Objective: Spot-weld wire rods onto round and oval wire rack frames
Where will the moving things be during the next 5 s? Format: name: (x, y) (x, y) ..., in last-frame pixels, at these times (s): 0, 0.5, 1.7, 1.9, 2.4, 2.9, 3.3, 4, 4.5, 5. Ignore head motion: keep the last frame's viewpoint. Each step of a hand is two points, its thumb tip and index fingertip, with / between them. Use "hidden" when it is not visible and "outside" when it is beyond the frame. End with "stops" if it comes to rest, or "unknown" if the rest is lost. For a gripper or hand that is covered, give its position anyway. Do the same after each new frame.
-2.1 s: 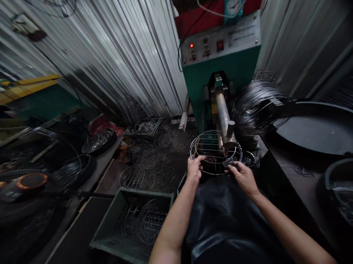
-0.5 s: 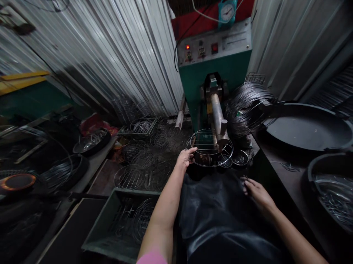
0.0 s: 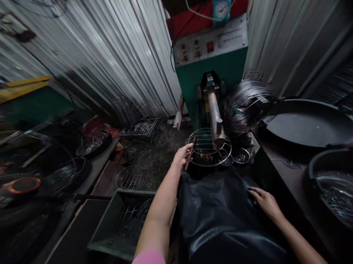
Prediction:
left hand: (193, 144)/(190, 147) (193, 141)/(189, 147) (195, 148)/(191, 152) (195, 147)/(192, 151) (194, 145)/(189, 148) (194, 147)/(190, 150) (194, 146)/(191, 151) (194, 146)/(192, 151) (193, 141)/(190, 145) (190, 151)/(187, 154)
right hand: (250, 190)/(247, 188) (253, 189)/(253, 187) (234, 166)/(234, 164) (225, 164)/(225, 163) (219, 163)/(217, 162) (220, 159)/(220, 159) (221, 157)/(221, 158) (220, 154)/(220, 155) (242, 186)/(240, 183) (233, 171)/(232, 167)

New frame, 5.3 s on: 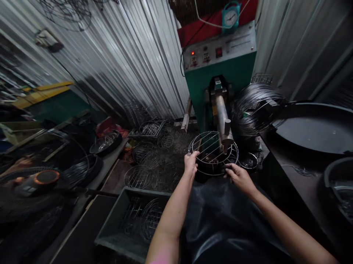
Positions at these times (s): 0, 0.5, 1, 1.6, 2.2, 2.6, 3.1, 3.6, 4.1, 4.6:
left hand: (199, 151)/(194, 155) (200, 149)/(196, 153) (201, 149)/(197, 153) (202, 148)/(198, 152) stops
right hand: (224, 168)/(223, 168) (231, 162)/(229, 162) (227, 164)/(225, 163) (228, 161)/(226, 161) (234, 161)/(232, 161) (236, 167)/(232, 163) (232, 160)/(228, 157) (226, 166)/(224, 164) (225, 161)/(223, 161) (226, 159)/(224, 159)

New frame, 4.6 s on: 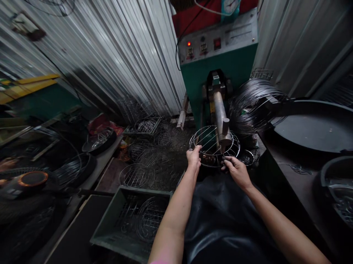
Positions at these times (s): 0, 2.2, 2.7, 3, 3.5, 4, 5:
round wire rack: (215, 146) (210, 155) (210, 154) stops
handful of short wire rods: hidden hidden hidden outside (265, 193) (245, 196) (237, 192)
left hand: (201, 145)/(197, 150) (190, 156)/(192, 161) (189, 156)/(192, 161) (190, 156)/(192, 160) (246, 198)/(246, 193) (244, 202)/(249, 210) (233, 186)/(237, 190)
right hand: (224, 159)/(222, 159) outside (338, 201)/(345, 207) outside (267, 197)/(265, 199) (248, 190)/(245, 191) (243, 194)/(240, 188)

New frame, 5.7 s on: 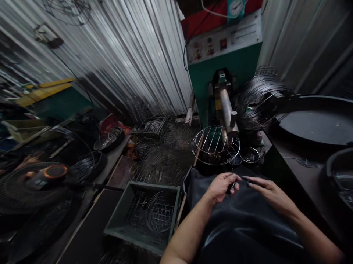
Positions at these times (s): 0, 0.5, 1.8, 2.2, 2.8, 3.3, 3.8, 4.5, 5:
handful of short wire rods: (237, 182) (240, 204) hidden hidden hidden hidden hidden hidden hidden
left hand: (238, 175)/(241, 181) (246, 206)/(244, 213) (205, 146)/(197, 147) (208, 144)/(199, 144) (208, 143)/(199, 143) (208, 142)/(201, 144) stops
right hand: (247, 184)/(241, 180) (242, 196)/(239, 198) unknown

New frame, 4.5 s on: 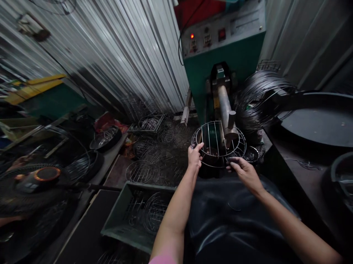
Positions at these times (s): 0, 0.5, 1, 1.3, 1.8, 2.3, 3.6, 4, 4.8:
right hand: (232, 161)/(230, 160) (229, 158)/(229, 159) (229, 158)/(229, 159) (231, 155)/(230, 156) (230, 152)/(230, 152) (231, 150)/(231, 151) (235, 156)/(233, 156) (234, 155)/(234, 155) (237, 181)/(236, 180)

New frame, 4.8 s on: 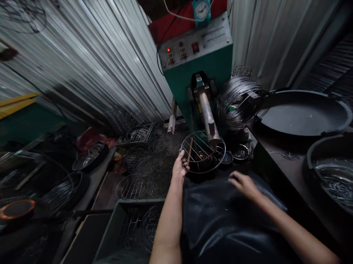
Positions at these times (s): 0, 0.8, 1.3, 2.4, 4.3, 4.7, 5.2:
handful of short wire rods: hidden hidden hidden hidden outside (245, 212) (244, 215)
left hand: (185, 150)/(183, 158) (187, 153)/(183, 157) (191, 152)/(185, 153) (191, 154)/(187, 156) (189, 157)/(187, 160) (185, 153)/(184, 158) (189, 156)/(184, 159)
right hand: (229, 181)/(227, 180) (224, 168)/(221, 167) (215, 160)/(214, 160) (217, 159)/(217, 160) outside/(352, 185) (250, 213)/(249, 219) (251, 202)/(251, 201)

